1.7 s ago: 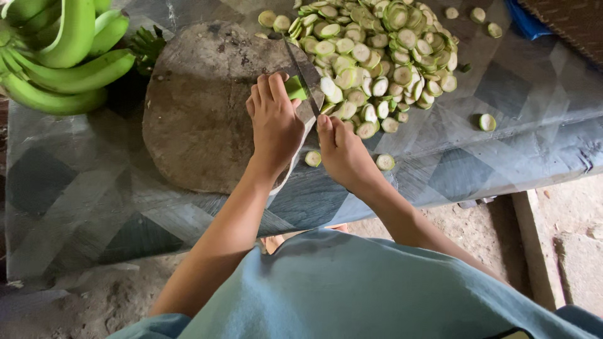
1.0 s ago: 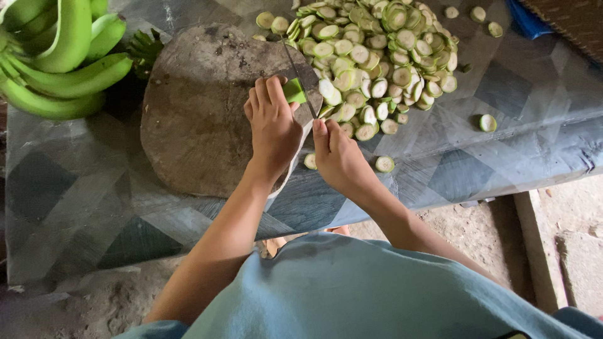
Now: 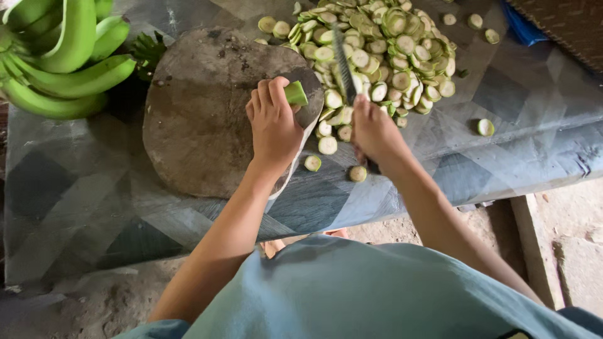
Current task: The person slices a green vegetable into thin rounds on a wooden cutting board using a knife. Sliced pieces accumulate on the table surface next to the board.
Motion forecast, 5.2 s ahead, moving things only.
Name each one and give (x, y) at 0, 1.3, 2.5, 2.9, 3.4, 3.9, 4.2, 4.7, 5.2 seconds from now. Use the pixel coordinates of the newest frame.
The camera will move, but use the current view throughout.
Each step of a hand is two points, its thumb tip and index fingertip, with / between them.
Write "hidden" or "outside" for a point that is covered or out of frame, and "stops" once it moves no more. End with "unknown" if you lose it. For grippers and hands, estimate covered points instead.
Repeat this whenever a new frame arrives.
kitchen knife with black handle: (349, 83) (309, 94) (306, 97) (302, 97) (306, 95) (311, 93) (308, 92) (303, 93) (312, 92)
green banana piece: (293, 94) (293, 93) (292, 94) (289, 95) (296, 97) (303, 95) (306, 97) (291, 92) (290, 91)
left hand: (292, 106)/(289, 83) (295, 106)/(286, 83) (294, 107)/(286, 80) (293, 108)/(285, 83) (304, 113)/(282, 85) (309, 110)/(293, 85) (311, 111)/(299, 85) (296, 106)/(283, 86) (292, 103)/(281, 81)
right hand: (360, 99)/(355, 129) (311, 120)/(321, 135) (314, 118)/(323, 136) (307, 118)/(317, 135) (315, 122)/(323, 129) (320, 115)/(324, 122) (316, 113)/(320, 120) (326, 102)/(330, 114) (339, 100)/(346, 111)

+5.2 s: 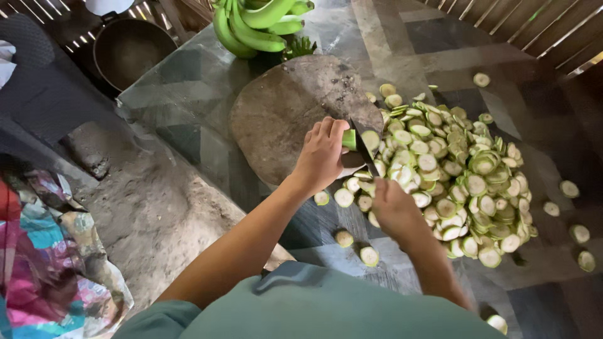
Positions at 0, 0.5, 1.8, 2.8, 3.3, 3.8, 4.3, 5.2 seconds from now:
kitchen knife with black handle: (366, 155) (409, 131) (368, 161) (354, 143) (351, 141) (351, 141) (352, 151) (354, 178)
right hand: (378, 177)/(382, 193) (411, 156)/(411, 166) (363, 180)/(376, 186) (345, 169)/(357, 172) (339, 174)/(350, 177) (339, 178)/(352, 174) (342, 179)/(354, 181) (354, 190)/(375, 209)

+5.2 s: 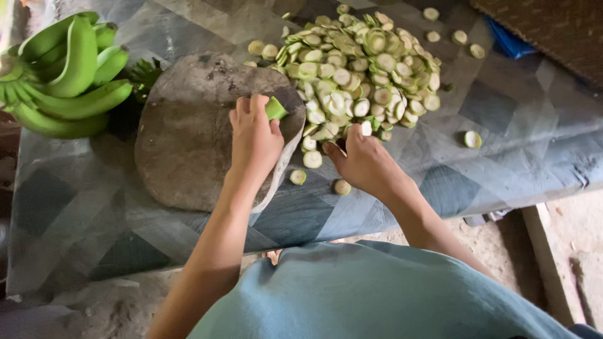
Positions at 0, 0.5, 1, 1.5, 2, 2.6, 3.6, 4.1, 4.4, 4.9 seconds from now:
kitchen knife with black handle: (316, 135) (290, 122) (286, 120) (289, 119) (286, 118) stops
right hand: (326, 142)/(351, 142) (305, 140)/(317, 158) (299, 137)/(310, 155) (301, 131)/(307, 149) (297, 131)/(302, 150) (298, 133)/(304, 156) (299, 132)/(303, 155) (295, 132)/(302, 155) (288, 122)/(297, 147) (298, 128)/(308, 161)

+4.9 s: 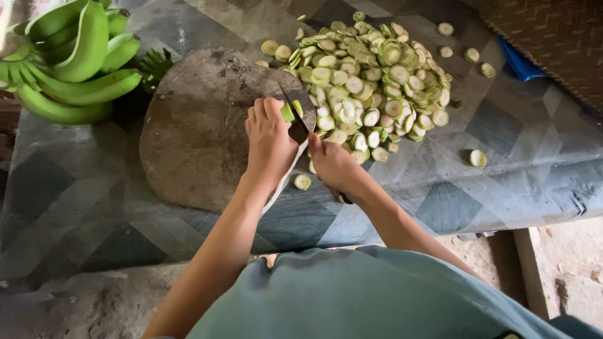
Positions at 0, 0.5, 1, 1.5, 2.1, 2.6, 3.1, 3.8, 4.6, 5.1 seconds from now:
kitchen knife with black handle: (299, 120) (302, 119) (322, 103) (302, 115) (302, 112) (291, 107) (322, 105) (308, 114) (303, 118) (307, 129)
right hand: (310, 134)/(316, 167) (310, 133)/(319, 158) (331, 115)/(345, 134) (311, 143)/(328, 140) (311, 138)/(327, 138) (305, 140)/(316, 132) (329, 127)/(343, 126) (314, 139)/(330, 139) (309, 144)/(324, 142) (316, 154)/(330, 147)

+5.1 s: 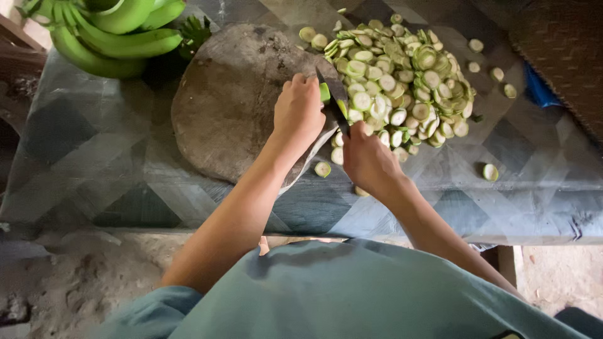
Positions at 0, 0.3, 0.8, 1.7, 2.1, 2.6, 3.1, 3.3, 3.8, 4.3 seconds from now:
kitchen knife with black handle: (337, 113) (362, 81) (344, 93) (338, 100) (326, 96) (359, 86) (352, 97) (344, 96) (337, 100) (333, 95)
right hand: (343, 138)/(357, 134) (366, 100)/(379, 103) (350, 116)/(363, 118) (345, 125)/(357, 127) (329, 124)/(343, 121) (360, 108)/(371, 112) (353, 107)/(357, 125) (346, 119)/(357, 130) (342, 124)/(355, 123) (342, 122)/(354, 124)

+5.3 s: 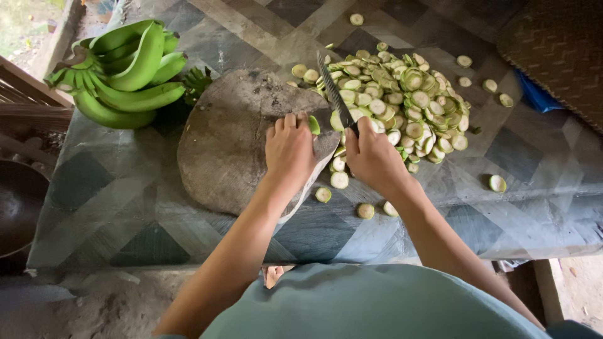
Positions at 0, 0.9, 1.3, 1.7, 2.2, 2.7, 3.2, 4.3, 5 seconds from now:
kitchen knife with black handle: (340, 107) (325, 129) (325, 127) (322, 129) (324, 133) (317, 127) (319, 128) (325, 139) (322, 139)
left hand: (302, 140)/(301, 117) (297, 135)/(300, 127) (299, 134)/(300, 127) (299, 131)/(299, 130) (298, 131)/(299, 130) (299, 133)/(301, 122) (300, 147)/(299, 124) (301, 138)/(296, 131) (300, 136)/(296, 130)
right hand: (345, 131)/(359, 132) (332, 152)/(346, 150) (332, 154)/(346, 153) (331, 154)/(346, 153) (331, 160)/(346, 158) (322, 150)/(333, 139) (329, 148)/(341, 144) (339, 153)/(342, 180) (335, 150)/(338, 170)

